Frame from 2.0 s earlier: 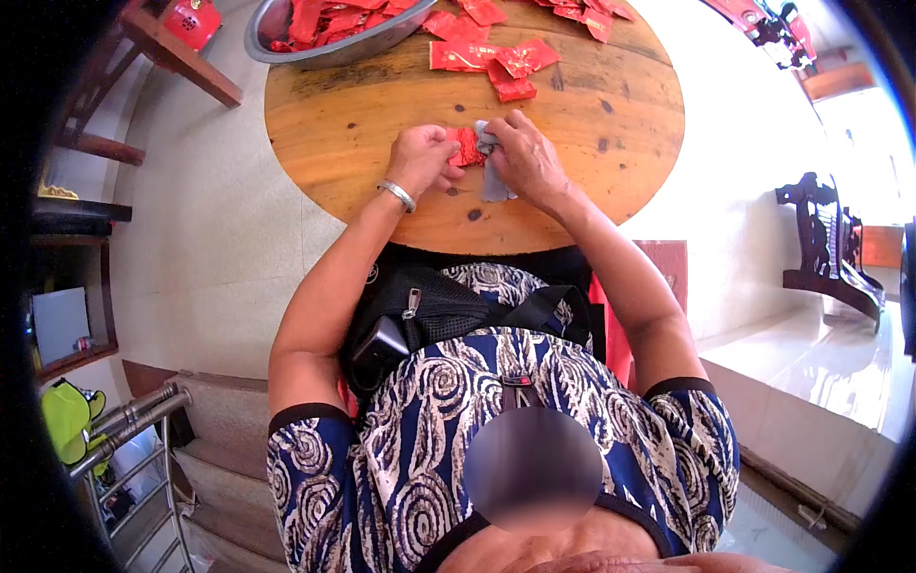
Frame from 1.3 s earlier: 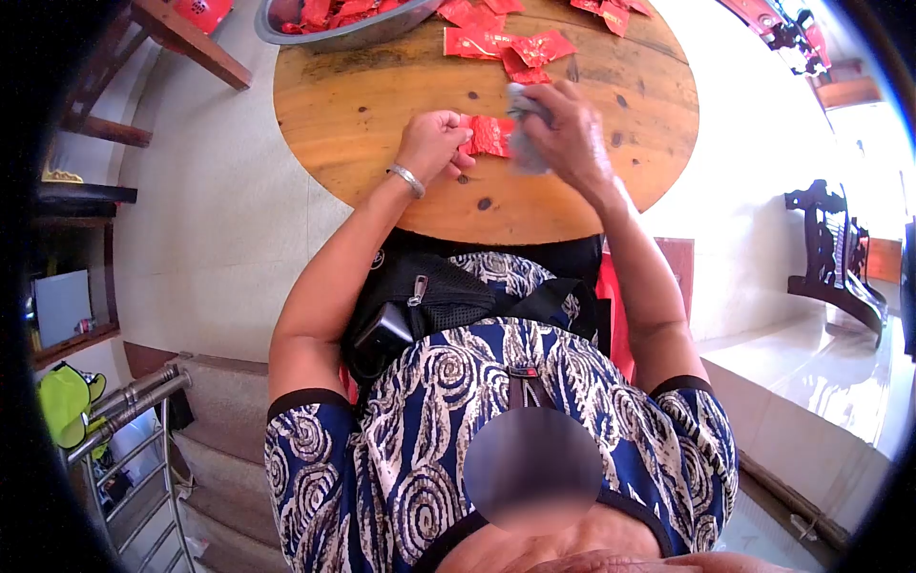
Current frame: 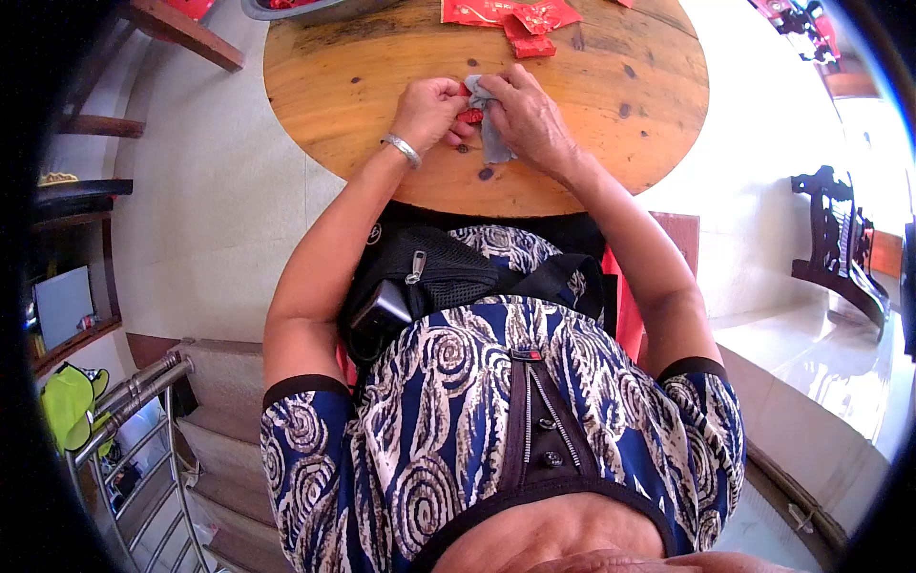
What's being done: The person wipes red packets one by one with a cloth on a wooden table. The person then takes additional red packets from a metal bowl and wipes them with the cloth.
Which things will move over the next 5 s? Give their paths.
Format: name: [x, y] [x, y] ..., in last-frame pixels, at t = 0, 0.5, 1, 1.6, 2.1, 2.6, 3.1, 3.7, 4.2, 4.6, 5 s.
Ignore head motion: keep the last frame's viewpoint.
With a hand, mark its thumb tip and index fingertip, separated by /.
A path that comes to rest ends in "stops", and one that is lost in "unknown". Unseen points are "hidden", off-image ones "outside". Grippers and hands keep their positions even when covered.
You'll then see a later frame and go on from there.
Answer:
red foil packet: [471, 113] [485, 104] [495, 114] [496, 85] [481, 111] [476, 117] [480, 110] [479, 113] [482, 109] [470, 120] [478, 110]
grey wiping cloth: [491, 122] [519, 128] [536, 107] [519, 108] [537, 113] [508, 119] [544, 106] [518, 123] [551, 117] [501, 120] [527, 140]
left hand: [469, 96]/[473, 99] [472, 96]/[472, 99] [474, 87]/[480, 88] [491, 95]/[501, 80] [469, 99]/[467, 86] [464, 99]/[466, 91] stops
right hand: [497, 103]/[484, 80] [522, 106]/[516, 89] [538, 85]/[527, 57] [519, 78]/[518, 65] [537, 100]/[539, 70] [511, 98]/[497, 81] [545, 93]/[534, 70] [518, 99]/[504, 84] [545, 97]/[528, 76] [509, 105]/[485, 88] [530, 121]/[500, 110]

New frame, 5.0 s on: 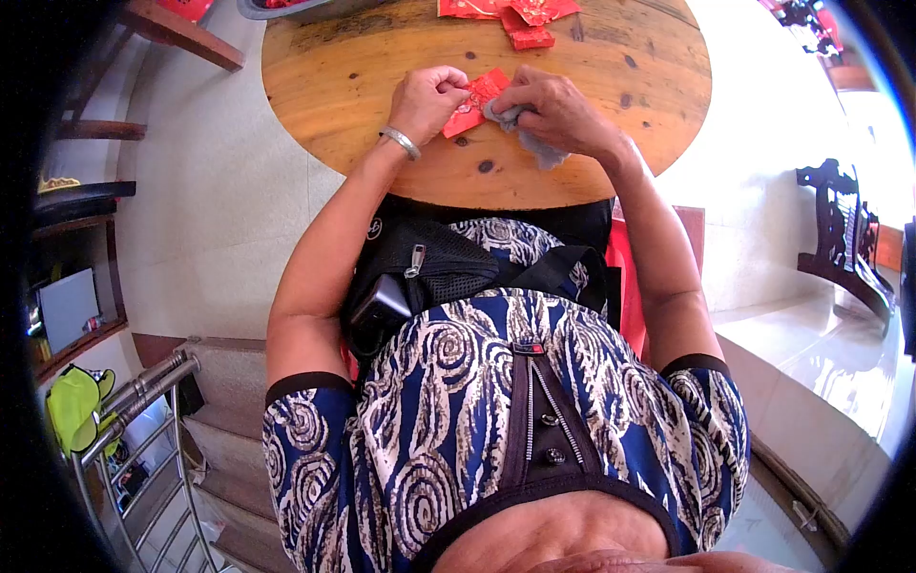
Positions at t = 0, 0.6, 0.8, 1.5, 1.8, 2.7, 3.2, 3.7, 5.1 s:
grey wiping cloth: [527, 132] [515, 103] [481, 94] [516, 104] [543, 110] [511, 108] [541, 123] [482, 93] [545, 131]
right hand: [529, 113]/[499, 102] [517, 89]/[494, 79] [500, 93]/[473, 86] [516, 86]/[499, 74] [539, 92]/[528, 82] [511, 85]/[497, 73] [541, 99]/[527, 87] [495, 93]/[477, 78] [542, 106]/[522, 96]

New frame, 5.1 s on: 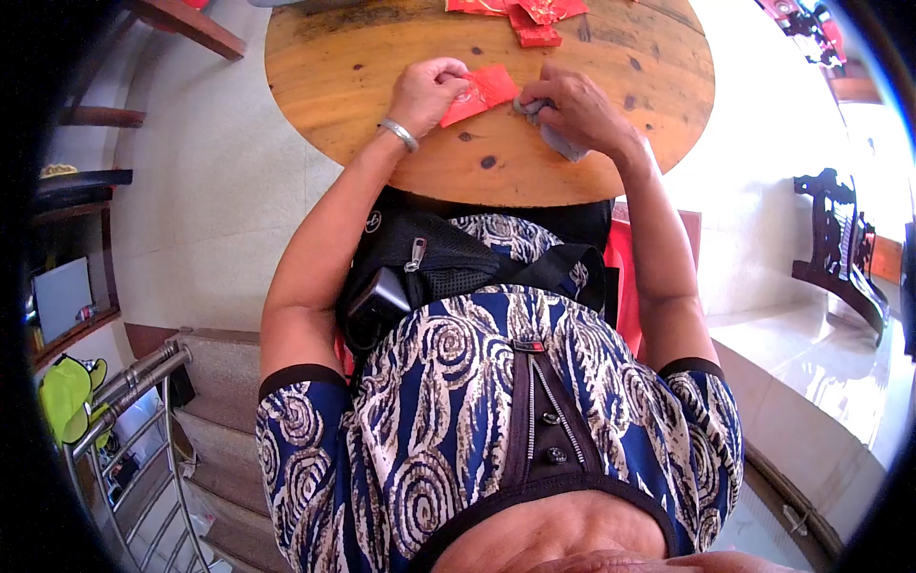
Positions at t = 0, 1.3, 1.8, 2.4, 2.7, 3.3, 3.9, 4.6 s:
red foil packet: [479, 93] [507, 99] [467, 65] [482, 89] [472, 94] [479, 97] [487, 87] [490, 88]
grey wiping cloth: [550, 129] [560, 141] [560, 141] [524, 107] [496, 113] [509, 119] [527, 98] [533, 126]
left hand: [464, 83]/[463, 76] [499, 81]/[501, 78] [444, 53]/[450, 55] [472, 75]/[469, 83] [478, 85]/[477, 92] [470, 86]/[474, 96] [464, 77]/[468, 87] [465, 76]/[469, 88]
right hand: [547, 105]/[527, 94] [518, 82]/[519, 71] [544, 119]/[536, 81] [530, 86]/[518, 63] [497, 86]/[492, 71] [513, 92]/[499, 80] [534, 77]/[522, 60] [532, 93]/[527, 86]

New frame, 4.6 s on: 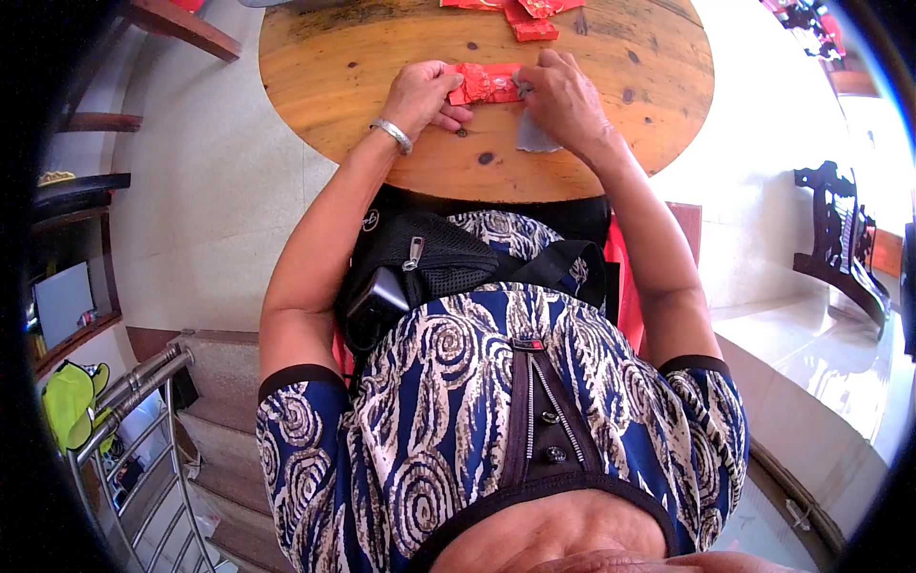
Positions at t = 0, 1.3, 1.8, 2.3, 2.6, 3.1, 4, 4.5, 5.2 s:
red foil packet: [487, 83] [490, 84] [498, 82] [508, 84] [500, 64] [472, 92] [473, 99] [486, 90] [475, 95]
grey wiping cloth: [531, 122] [534, 117] [549, 112] [560, 107] [572, 68] [491, 107] [489, 110] [511, 106] [493, 112]
left hand: [461, 72]/[465, 83] [462, 73]/[460, 65] [470, 85]/[474, 71] [466, 83]/[476, 72] [472, 74]/[471, 66] [478, 87]/[475, 92] [469, 86]/[476, 90] stops
right hand: [529, 88]/[525, 80] [532, 86]/[525, 76] [541, 83]/[535, 73] [553, 78]/[545, 62] [585, 45]/[582, 26] [496, 85]/[488, 64] [490, 91]/[471, 72] [517, 82]/[500, 67] [499, 87]/[482, 72]

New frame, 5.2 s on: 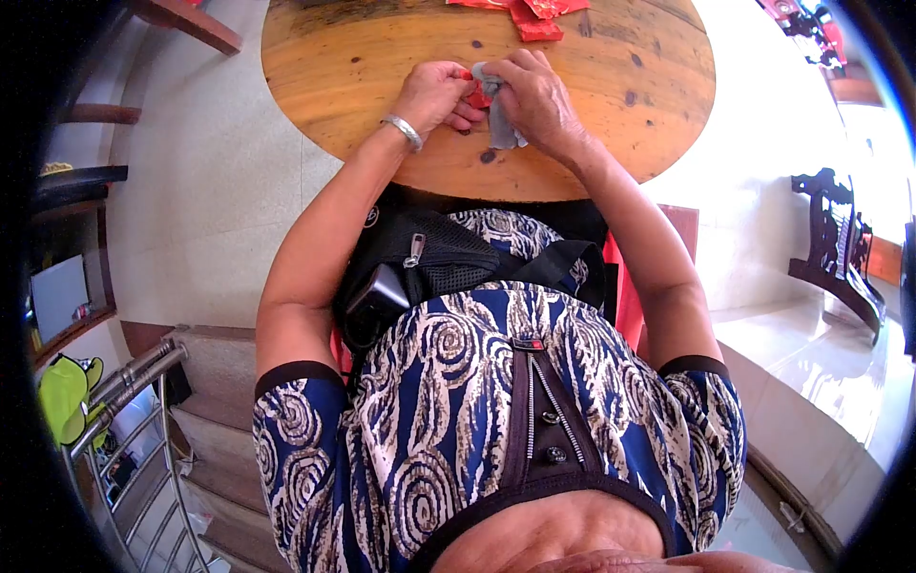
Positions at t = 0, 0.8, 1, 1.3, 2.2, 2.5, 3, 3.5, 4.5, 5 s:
red foil packet: [478, 93] [487, 83] [489, 70] [490, 80] [482, 82] [490, 80] [502, 79] [491, 81] [488, 82] [497, 79]
grey wiping cloth: [498, 110] [527, 110] [507, 122] [524, 122] [505, 111] [514, 108] [546, 90] [517, 100] [520, 110] [541, 102]
right hand: [503, 86]/[487, 70] [527, 86]/[508, 70] [513, 102]/[488, 88] [521, 95]/[506, 83] [513, 87]/[497, 68] [522, 83]/[508, 66] [554, 67]/[547, 50] [522, 75]/[512, 59] [526, 86]/[514, 72] [545, 77]/[539, 63]

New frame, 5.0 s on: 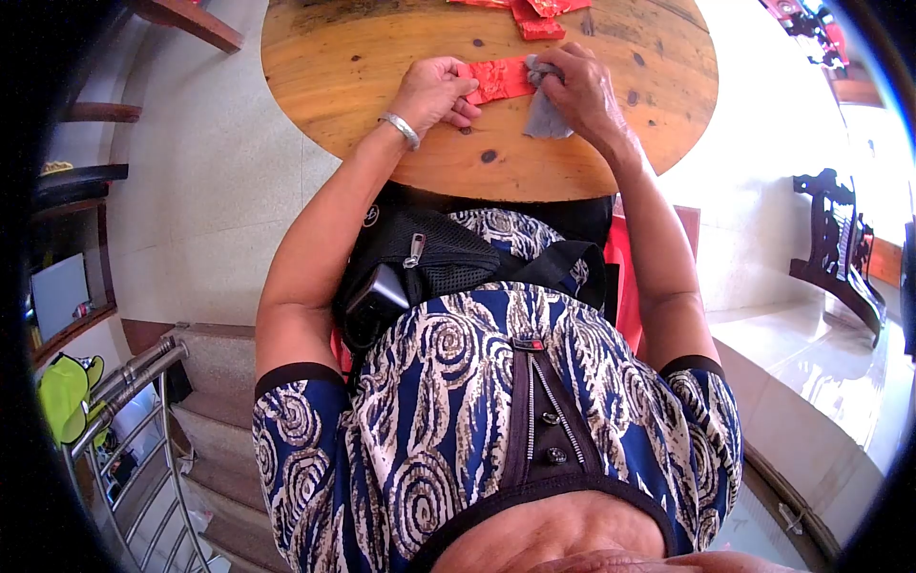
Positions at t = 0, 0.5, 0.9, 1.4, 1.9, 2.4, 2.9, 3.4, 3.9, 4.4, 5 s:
red foil packet: [498, 79] [498, 79] [494, 80] [495, 80] [484, 82] [489, 82] [504, 79] [498, 81] [498, 69] [494, 68] [477, 89]
grey wiping cloth: [542, 102] [540, 110] [530, 103] [527, 99] [511, 101] [516, 100] [553, 103] [547, 136] [547, 136] [564, 109] [498, 104]
left hand: [479, 78]/[476, 82] [478, 78]/[476, 83] [478, 79]/[476, 83] [480, 79]/[476, 83] [479, 78]/[476, 83] [479, 78]/[477, 83] [479, 80]/[477, 83] [488, 78]/[493, 69] [476, 67]/[484, 68] [463, 75]/[459, 57] [477, 84]/[481, 66]
right hand: [547, 77]/[540, 63] [544, 85]/[534, 71] [534, 77]/[524, 61] [537, 72]/[527, 59] [520, 77]/[506, 55] [521, 75]/[511, 58] [558, 79]/[552, 60] [524, 80]/[516, 57] [528, 74]/[522, 60] [565, 89]/[566, 70] [502, 87]/[487, 65]

